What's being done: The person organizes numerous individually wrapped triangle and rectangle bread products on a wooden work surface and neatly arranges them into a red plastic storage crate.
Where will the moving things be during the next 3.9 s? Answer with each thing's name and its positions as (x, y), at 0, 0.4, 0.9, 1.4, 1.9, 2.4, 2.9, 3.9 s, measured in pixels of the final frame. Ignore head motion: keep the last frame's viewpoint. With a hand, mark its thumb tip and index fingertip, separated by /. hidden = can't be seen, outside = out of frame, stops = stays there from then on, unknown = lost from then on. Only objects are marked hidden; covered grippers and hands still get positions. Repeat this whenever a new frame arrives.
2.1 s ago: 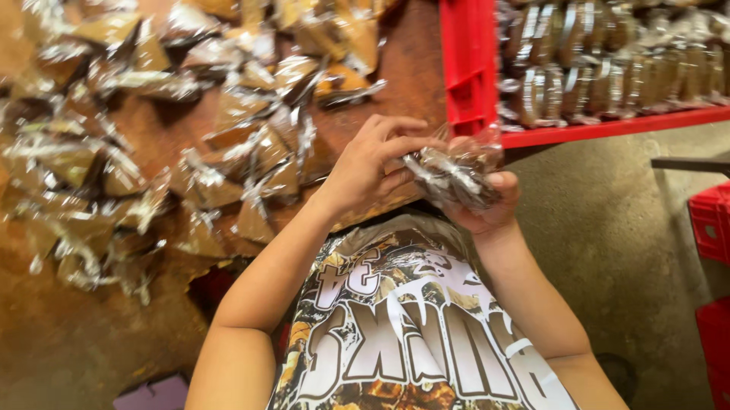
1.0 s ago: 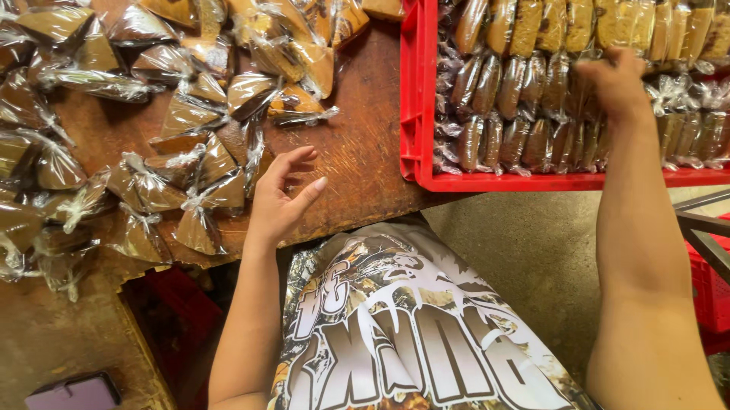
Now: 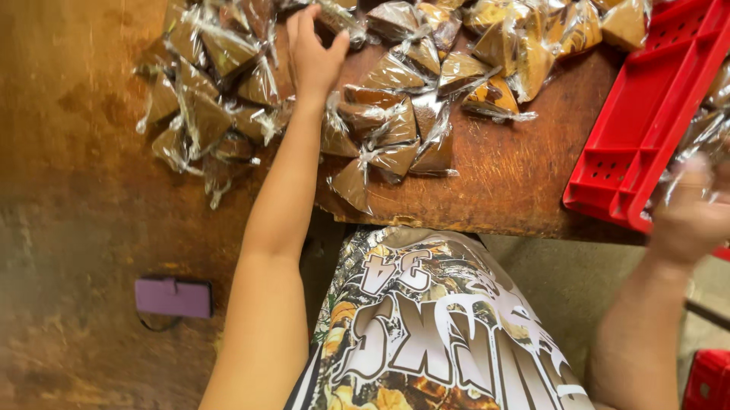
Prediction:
wrapped brown bread triangle: (339, 20) (347, 25) (459, 140) (522, 119) (490, 144) (472, 154) (474, 159) outside
wrapped brown bread triangle: (395, 20) (395, 20) (395, 20) outside (446, 107) (470, 141) (474, 160) outside
wrapped brown bread triangle: hidden hidden outside outside outside outside (454, 163) outside
left hand: (346, 34)/(320, 7) (342, 8)/outside (452, 151)/(457, 126) (399, 18)/outside (447, 144)/(466, 113) outside (434, 171)/(443, 136) outside/(718, 214)
right hand: (692, 156)/(717, 139) (504, 178)/(517, 160) (450, 168)/(474, 101) (521, 133)/(509, 107) (521, 131)/(479, 111) (485, 170)/(475, 124) (486, 187)/(484, 108) (729, 283)/(704, 216)

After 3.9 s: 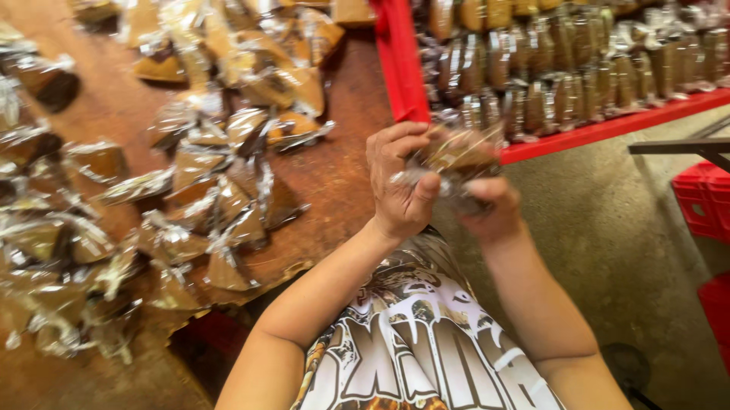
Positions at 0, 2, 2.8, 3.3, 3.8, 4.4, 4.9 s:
wrapped brown bread triangle: (49, 82) (49, 82) (190, 194) (238, 208) (257, 206) (234, 222) (265, 199)
wrapped brown bread triangle: hidden hidden hidden hidden (72, 155) (220, 244) (244, 215)
left hand: (438, 176)/(422, 140) (116, 217)/(88, 211) (167, 201)/(164, 191) unknown
right hand: (481, 187)/(449, 133) (446, 128)/(454, 108) (251, 213)/(241, 189) (253, 214)/(254, 178) (269, 208)/(247, 180) (275, 237)/(243, 232) (267, 189)/(252, 163)

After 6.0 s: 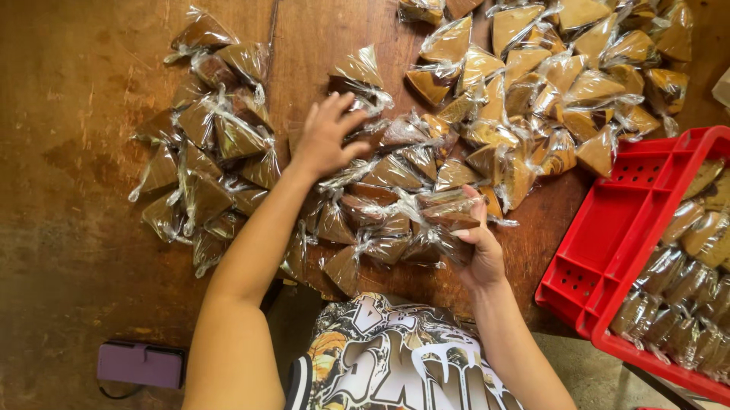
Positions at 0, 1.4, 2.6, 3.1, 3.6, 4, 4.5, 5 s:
wrapped brown bread triangle: (448, 216) (481, 295) outside outside hidden hidden hidden hidden
wrapped brown bread triangle: (445, 228) (466, 288) outside hidden hidden hidden hidden hidden
wrapped brown bread triangle: (346, 123) (441, 277) outside hidden hidden hidden hidden hidden
left hand: (365, 147)/(362, 113) (422, 295)/(429, 305) outside (697, 401)/(697, 367) (656, 403)/(640, 367) (574, 384)/(564, 356) (375, 216)/(365, 203) (325, 125)/(302, 107)
right hand: (464, 233)/(461, 188) (529, 307)/(483, 247) outside outside outside outside (720, 384)/(714, 390) (706, 395)/(702, 384)

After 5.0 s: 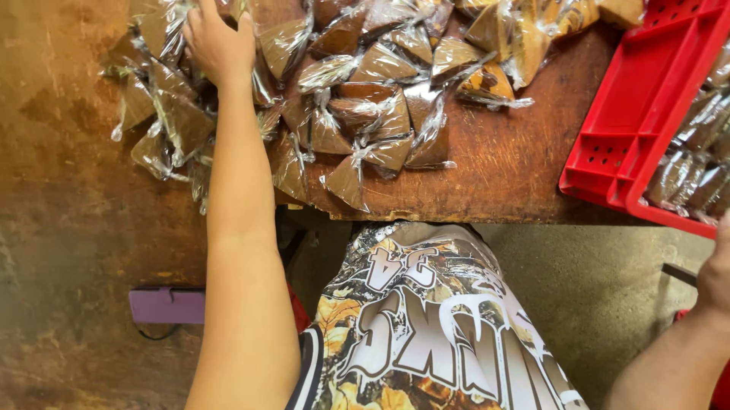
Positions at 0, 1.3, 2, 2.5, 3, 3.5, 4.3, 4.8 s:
wrapped brown bread triangle: (228, 14) outside hidden hidden hidden hidden hidden hidden
left hand: (244, 16)/outside outside outside outside outside outside outside outside
right hand: (720, 227)/(717, 219) outside outside outside outside outside outside outside

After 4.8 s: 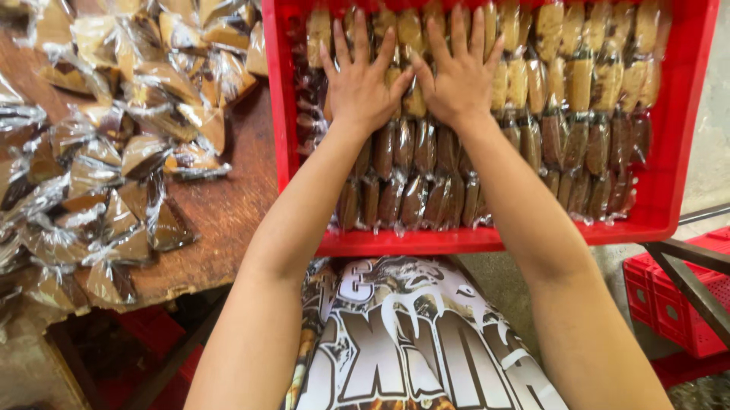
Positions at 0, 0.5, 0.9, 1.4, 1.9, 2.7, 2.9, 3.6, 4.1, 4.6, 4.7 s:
left hand: (411, 75)/(390, 30) (410, 72)/(390, 21) (410, 73)/(391, 24) (415, 73)/(394, 23) (550, 63)/(544, 10) (437, 17)/outside (416, 37)/outside unknown
right hand: (416, 61)/(432, 21) (414, 53)/(457, 4) (490, 22)/outside (508, 24)/(540, 6) (606, 28)/(642, 0) (609, 51)/(633, 27) (517, 108)/(531, 74) (451, 157)/(472, 110) (454, 154)/(454, 145) (436, 128)/(445, 118) (439, 121)/(449, 113)

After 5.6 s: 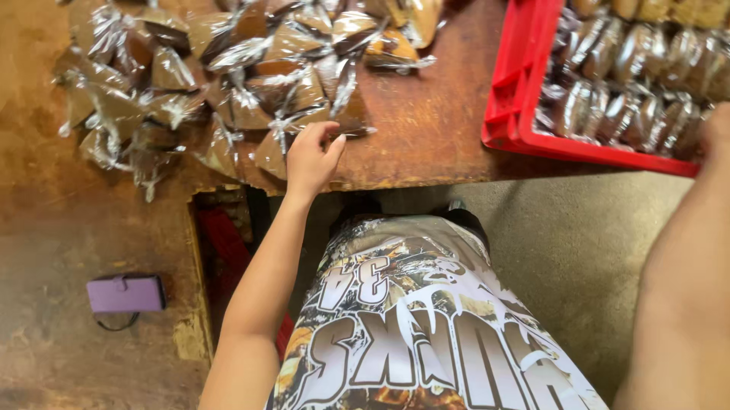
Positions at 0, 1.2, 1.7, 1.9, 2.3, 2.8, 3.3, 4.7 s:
wrapped brown bread triangle: (331, 77) (335, 72) (355, 80) (355, 83) (358, 93) (493, 106) outside hidden
left hand: (342, 138)/(335, 126) (342, 85)/(327, 58) (348, 106)/(347, 73) (355, 104)/(335, 66) (352, 104)/(338, 79) (485, 115)/(488, 83) outside outside

